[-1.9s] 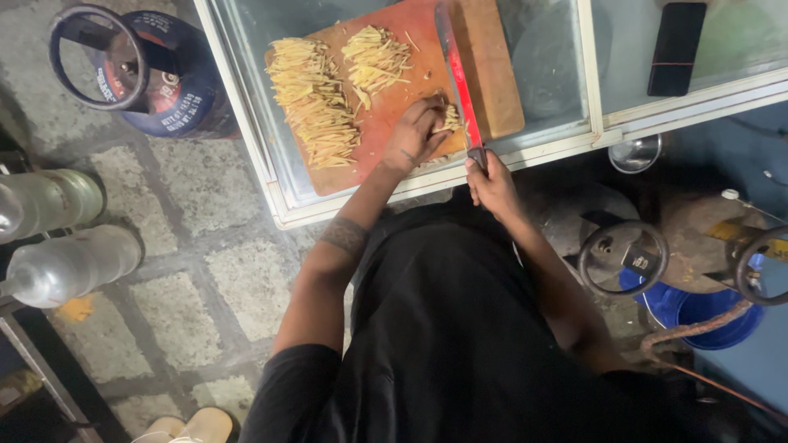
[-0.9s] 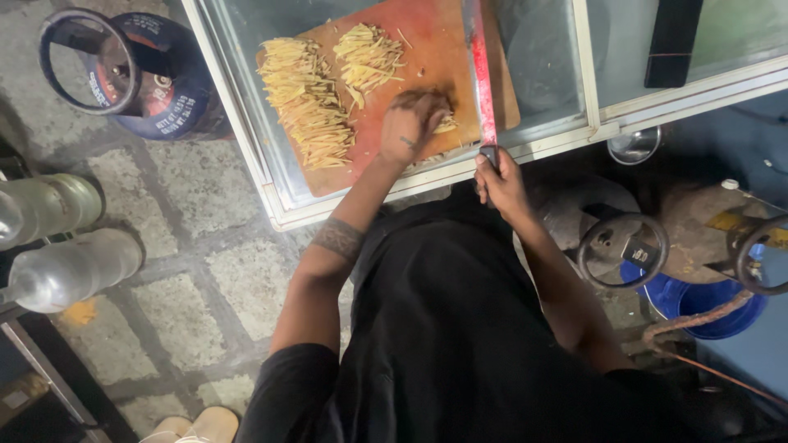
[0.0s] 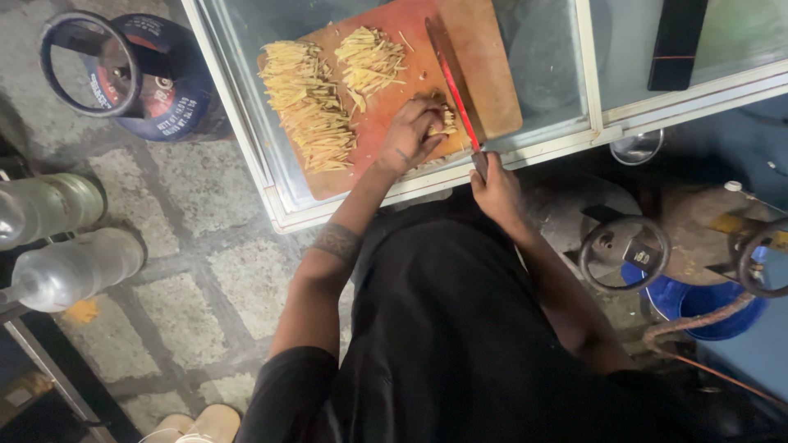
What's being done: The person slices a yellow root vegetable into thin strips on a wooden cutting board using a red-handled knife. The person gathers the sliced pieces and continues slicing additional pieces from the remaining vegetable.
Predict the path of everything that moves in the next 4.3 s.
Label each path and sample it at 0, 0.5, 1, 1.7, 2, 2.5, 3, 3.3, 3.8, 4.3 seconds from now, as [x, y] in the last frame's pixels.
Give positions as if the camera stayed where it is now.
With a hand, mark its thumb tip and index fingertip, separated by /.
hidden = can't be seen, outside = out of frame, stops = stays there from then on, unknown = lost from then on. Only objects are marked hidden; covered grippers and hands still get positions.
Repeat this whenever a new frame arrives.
long red knife with dark handle: [457, 98] [468, 138] [472, 118] [460, 120] [465, 117] [470, 121] [460, 101] [462, 100] [465, 108] [469, 117]
small bundle of yellow vegetable strips: [446, 122] [445, 126] [456, 133] [451, 140] [451, 134] [450, 123] [453, 121] [455, 127] [453, 122] [452, 117]
left hand: [442, 140]/[436, 126] [440, 136]/[441, 124] [454, 141]/[460, 124] [454, 138]/[454, 126] [453, 143]/[461, 123] [450, 136]/[447, 123] [455, 131]/[450, 117] [454, 138]/[449, 119] [453, 135]/[450, 116] [455, 131]/[449, 118]
right hand: [471, 172]/[485, 153] [480, 197]/[492, 178] [484, 185]/[501, 170] [476, 186]/[488, 175] [485, 183]/[492, 173] [481, 185]/[496, 173] [474, 173]/[488, 164] [479, 169]/[492, 155] [485, 185]/[501, 169] [485, 188]/[503, 171]

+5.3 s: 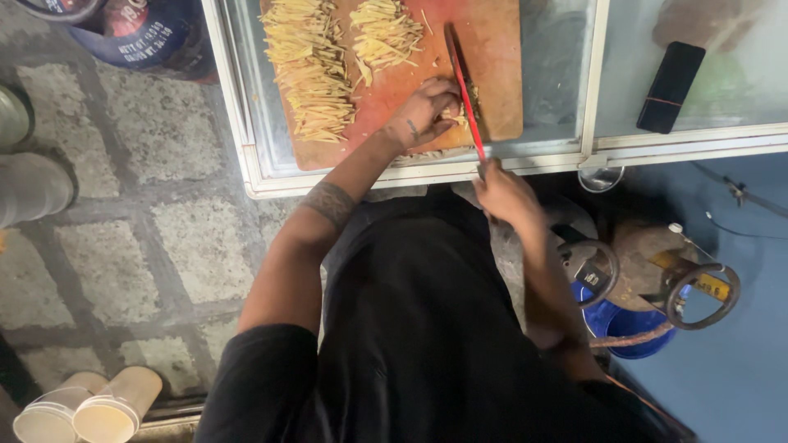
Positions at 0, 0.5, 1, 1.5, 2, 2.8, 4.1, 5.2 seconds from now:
long red knife with dark handle: [468, 105] [475, 128] [462, 99] [460, 105] [477, 128] [468, 128] [460, 103] [458, 107]
right hand: [481, 179]/[497, 175] [475, 187]/[492, 180] [468, 178]/[485, 171] [462, 175]/[476, 168] [488, 196]/[502, 193] [472, 193]/[489, 179] [474, 170]/[488, 161] [464, 180]/[480, 172]

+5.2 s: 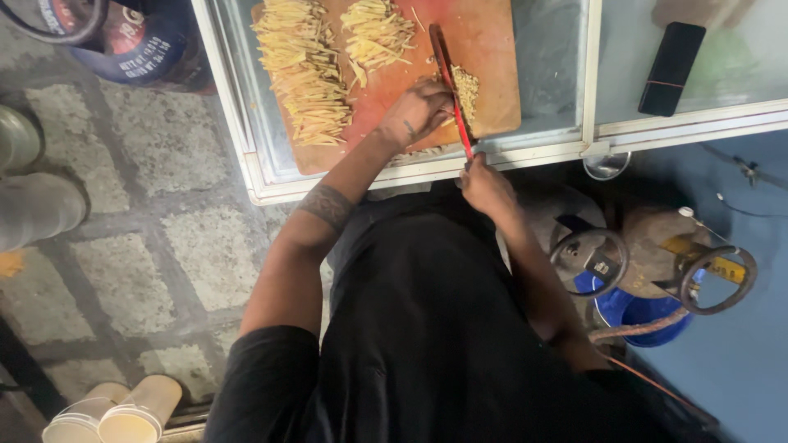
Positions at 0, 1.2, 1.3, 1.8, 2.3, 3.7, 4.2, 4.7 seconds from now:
long red knife with dark handle: [454, 103] [461, 121] [458, 127] [447, 101] [498, 85] [488, 94] [486, 94] [451, 101]
small bundle of yellow vegetable strips: [447, 118] hidden hidden [436, 115] [431, 118] [431, 118] [440, 116] [443, 116]
left hand: [447, 118]/[449, 109] [442, 117]/[442, 112] [442, 115]/[442, 110] [428, 133]/[428, 106] [424, 101]/[429, 89] [415, 102]/[417, 85] [433, 110]/[440, 99] [441, 126]/[442, 110]
right hand: [465, 176]/[480, 168] [467, 186]/[482, 177] [468, 187]/[484, 175] [459, 170]/[475, 162] [492, 163]/[505, 160] [485, 171]/[496, 168] [485, 171]/[496, 168] [459, 165]/[476, 156]

